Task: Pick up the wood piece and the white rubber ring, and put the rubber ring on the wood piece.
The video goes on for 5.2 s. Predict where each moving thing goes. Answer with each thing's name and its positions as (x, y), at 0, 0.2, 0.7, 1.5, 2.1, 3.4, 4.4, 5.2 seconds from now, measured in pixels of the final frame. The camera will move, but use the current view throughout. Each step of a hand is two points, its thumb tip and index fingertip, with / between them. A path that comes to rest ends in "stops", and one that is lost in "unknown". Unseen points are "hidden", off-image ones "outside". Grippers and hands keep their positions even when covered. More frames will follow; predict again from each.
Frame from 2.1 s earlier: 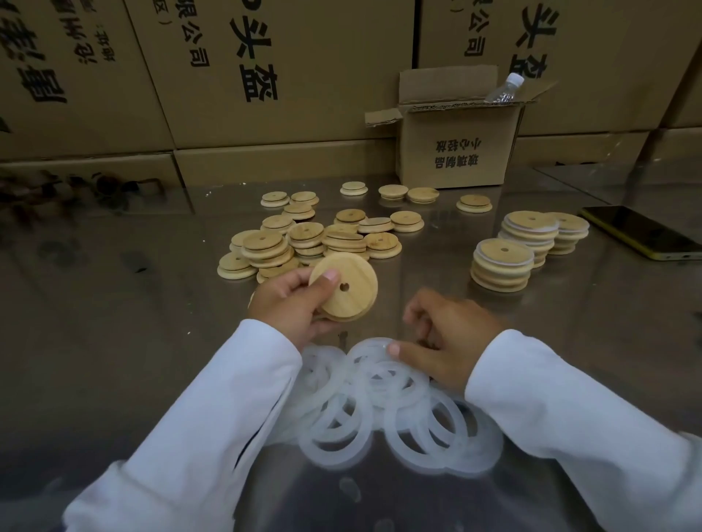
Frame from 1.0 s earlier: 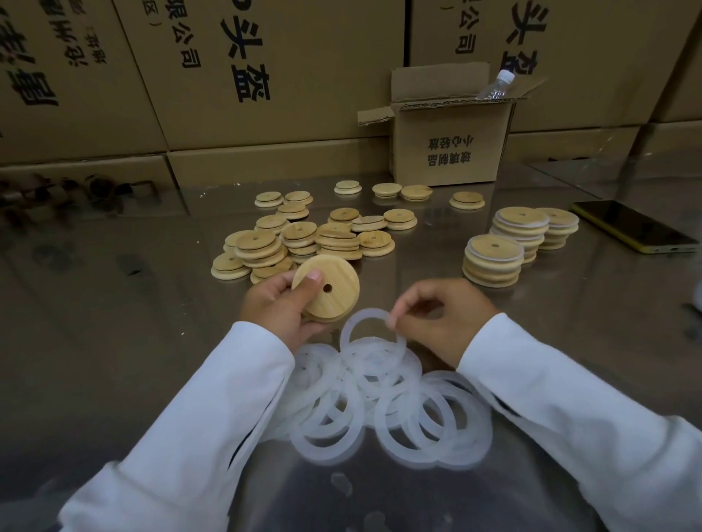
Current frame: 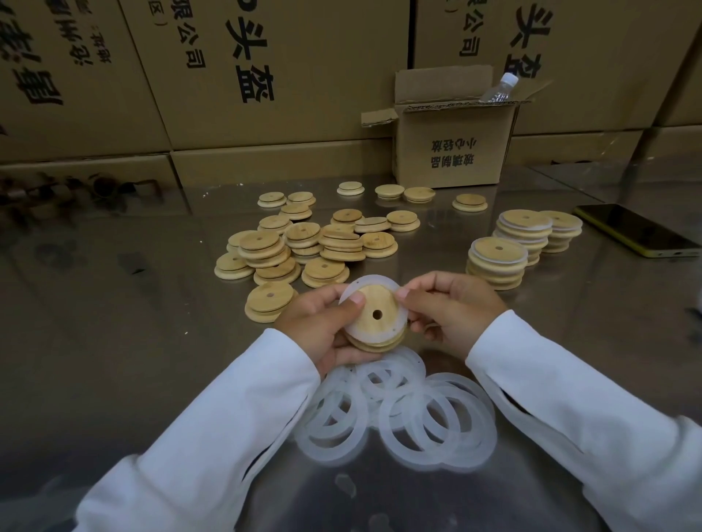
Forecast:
round wooden lid: (375, 316) (376, 313) (370, 294) (378, 326) (381, 305) (375, 305) (379, 299) (370, 288)
white rubber ring: (373, 308) (374, 307) (371, 289) (380, 325) (384, 305) (378, 304) (380, 299) (370, 288)
left hand: (364, 295)/(376, 290) (365, 291)/(378, 283) (355, 277)/(368, 265) (373, 299)/(382, 288) (366, 286)/(373, 278) (374, 292)/(379, 275) (366, 285)/(368, 275) (353, 277)/(355, 267)
right hand: (390, 293)/(393, 297) (389, 286)/(395, 292) (396, 274)/(399, 277) (385, 292)/(389, 298) (397, 273)/(399, 278) (392, 279)/(396, 285) (408, 273)/(408, 279) (391, 281)/(396, 281)

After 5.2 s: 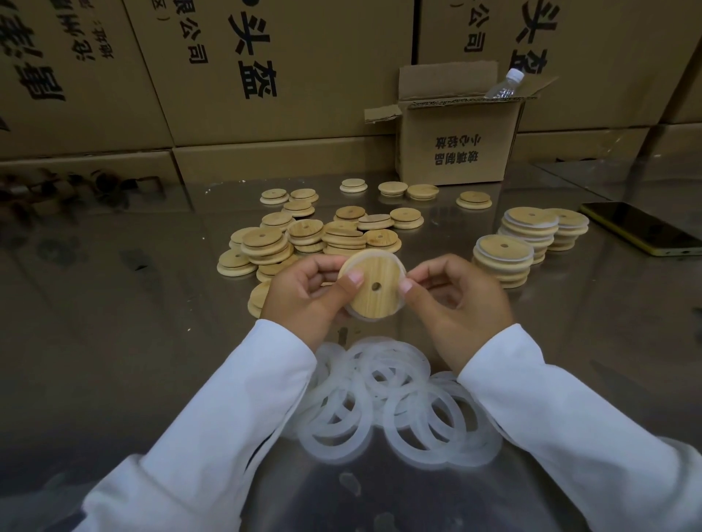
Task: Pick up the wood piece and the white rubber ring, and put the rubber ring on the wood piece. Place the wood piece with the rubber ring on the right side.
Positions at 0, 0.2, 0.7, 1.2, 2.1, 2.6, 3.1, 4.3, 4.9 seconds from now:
left hand: (357, 275)/(360, 264) (371, 280)/(367, 268) (355, 270)/(357, 260) stops

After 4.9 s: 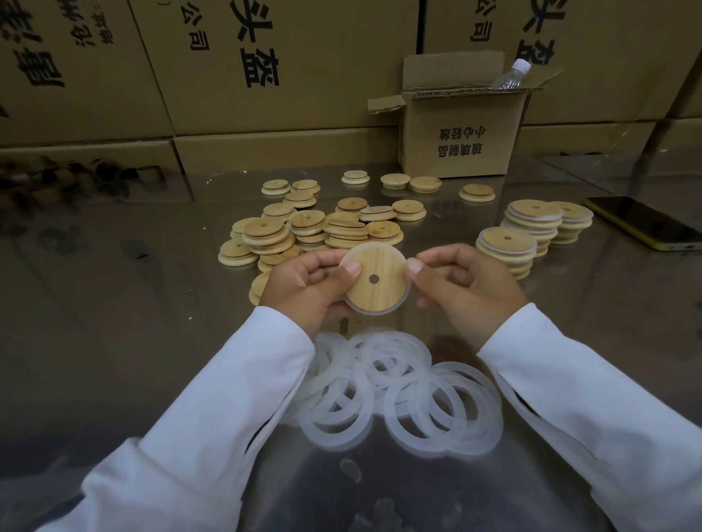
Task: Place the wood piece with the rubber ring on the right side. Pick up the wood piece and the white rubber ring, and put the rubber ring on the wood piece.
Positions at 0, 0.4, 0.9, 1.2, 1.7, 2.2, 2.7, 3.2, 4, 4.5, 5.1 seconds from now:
round wooden lid: (374, 279) (418, 252) (515, 233) (511, 229) stops
white rubber ring: (375, 280) (418, 253) (515, 236) (511, 231) stops
round wooden lid: (259, 289) (259, 289) (285, 285) (284, 284) (323, 262) (382, 283) (349, 275) (360, 278) (384, 299) (388, 296) (380, 292)
white rubber ring: hidden hidden hidden hidden hidden hidden (379, 351) (379, 350) (388, 292) (389, 292) (381, 288)
left hand: (355, 265)/(364, 255) (349, 256)/(342, 239) (311, 288)/(280, 252) (301, 288)/(272, 259) (342, 278)/(320, 220) (376, 260)/(367, 250) (337, 252)/(343, 262) (348, 258)/(357, 262) (374, 265)/(386, 279) (370, 275)/(391, 272) (364, 267)/(380, 264)
right hand: (402, 263)/(408, 260) (436, 251)/(439, 250) (533, 220)/(532, 242) (525, 228)/(505, 249) (433, 248)/(441, 243) (387, 284)/(385, 279) (383, 333)/(381, 328) (387, 324)/(396, 329) (403, 268)/(405, 269) stops

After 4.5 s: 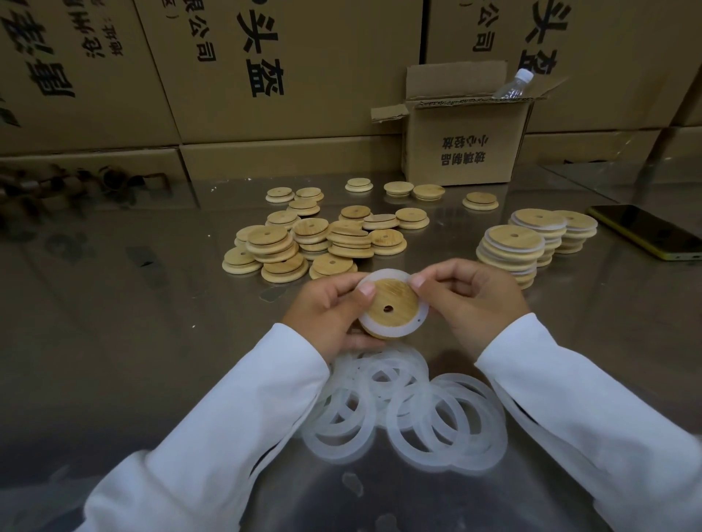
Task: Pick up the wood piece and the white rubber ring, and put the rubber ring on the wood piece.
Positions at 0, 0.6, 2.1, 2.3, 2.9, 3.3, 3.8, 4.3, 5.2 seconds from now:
round wooden lid: (391, 307) (383, 303) (381, 294) (381, 292) (375, 280) (385, 295) (384, 311) (378, 306) (373, 296)
white rubber ring: (392, 303) (384, 299) (381, 291) (384, 290) (376, 276) (384, 291) (382, 308) (379, 306) (375, 296)
left hand: (372, 285)/(394, 282) (367, 277)/(382, 274) (364, 268)/(380, 265) (363, 267)/(379, 263) (355, 261)/(366, 260) (373, 295)/(380, 274) (383, 304)/(382, 283) (374, 286)/(379, 276) (363, 277)/(372, 270)

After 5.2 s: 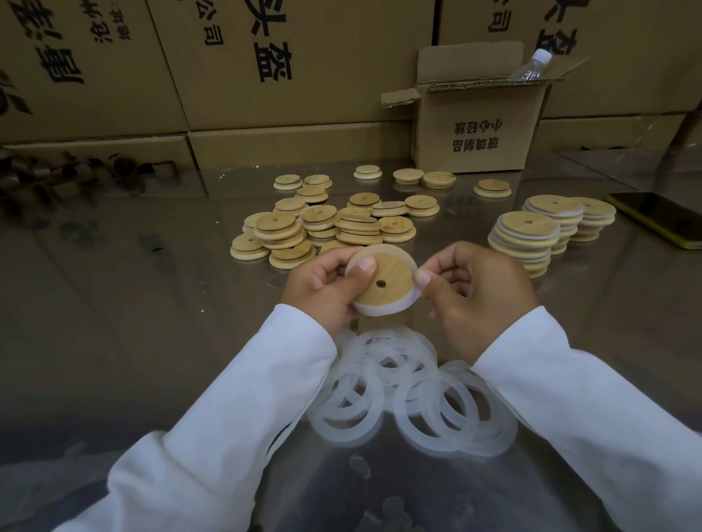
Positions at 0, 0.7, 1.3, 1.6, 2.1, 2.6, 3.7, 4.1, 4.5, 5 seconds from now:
round wooden lid: (382, 282) (396, 285) (393, 295) (394, 287) (392, 285) (390, 301) (389, 290) (385, 289) stops
white rubber ring: (384, 281) (398, 285) (395, 297) (398, 289) (393, 285) (391, 302) (393, 292) (388, 290) stops
left hand: (372, 262)/(381, 255) (387, 281)/(390, 264) (395, 285)/(403, 277) (392, 274)/(402, 269) (390, 273)/(392, 270) (397, 283)/(401, 269) (386, 274)/(387, 261) (380, 272)/(382, 258) (371, 267)/(375, 257) (372, 268)/(376, 259)
right hand: (412, 267)/(416, 276) (419, 270)/(425, 276) (414, 271)/(421, 280) (425, 256)/(426, 265) (414, 269)/(419, 271) (406, 275)/(409, 284) (418, 265)/(420, 271) (417, 267)/(417, 271) (402, 283)/(408, 274) (406, 281)/(408, 277)

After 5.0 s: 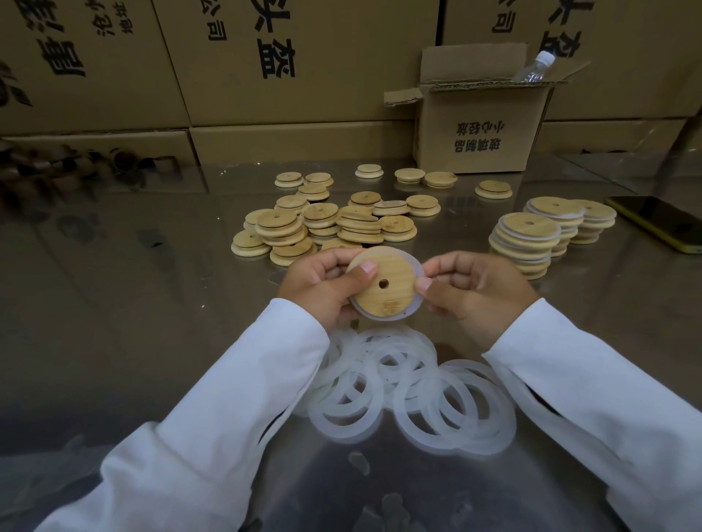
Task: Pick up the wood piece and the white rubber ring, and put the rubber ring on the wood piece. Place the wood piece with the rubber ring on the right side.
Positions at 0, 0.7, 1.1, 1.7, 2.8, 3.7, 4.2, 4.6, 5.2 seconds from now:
round wooden lid: (384, 283) (383, 280) (388, 294) (463, 275) hidden (462, 275) (462, 275) hidden hidden
white rubber ring: (387, 284) (385, 281) (389, 296) (463, 276) hidden (462, 276) (462, 276) hidden hidden
round wooden lid: (339, 245) (339, 245) (339, 245) (339, 245) (408, 272) (357, 271) (383, 279) (406, 293) (402, 275)
white rubber ring: hidden hidden hidden hidden hidden (392, 348) (420, 263) (405, 287) (397, 274)
left hand: (373, 267)/(378, 257) (371, 262)/(380, 254) (379, 275)/(386, 265) (329, 242)/(330, 230) (417, 297)/(403, 231) (354, 251)/(362, 258) (365, 235)/(387, 259) (402, 273)/(417, 264) (395, 264)/(408, 249)
right hand: (408, 280)/(409, 275) (408, 277)/(413, 262) (402, 280)/(404, 264) (485, 259)/(499, 261) (414, 259)/(412, 258) (376, 350)/(381, 347) (437, 243)/(441, 242) (420, 257)/(421, 255) (421, 254)/(423, 253)

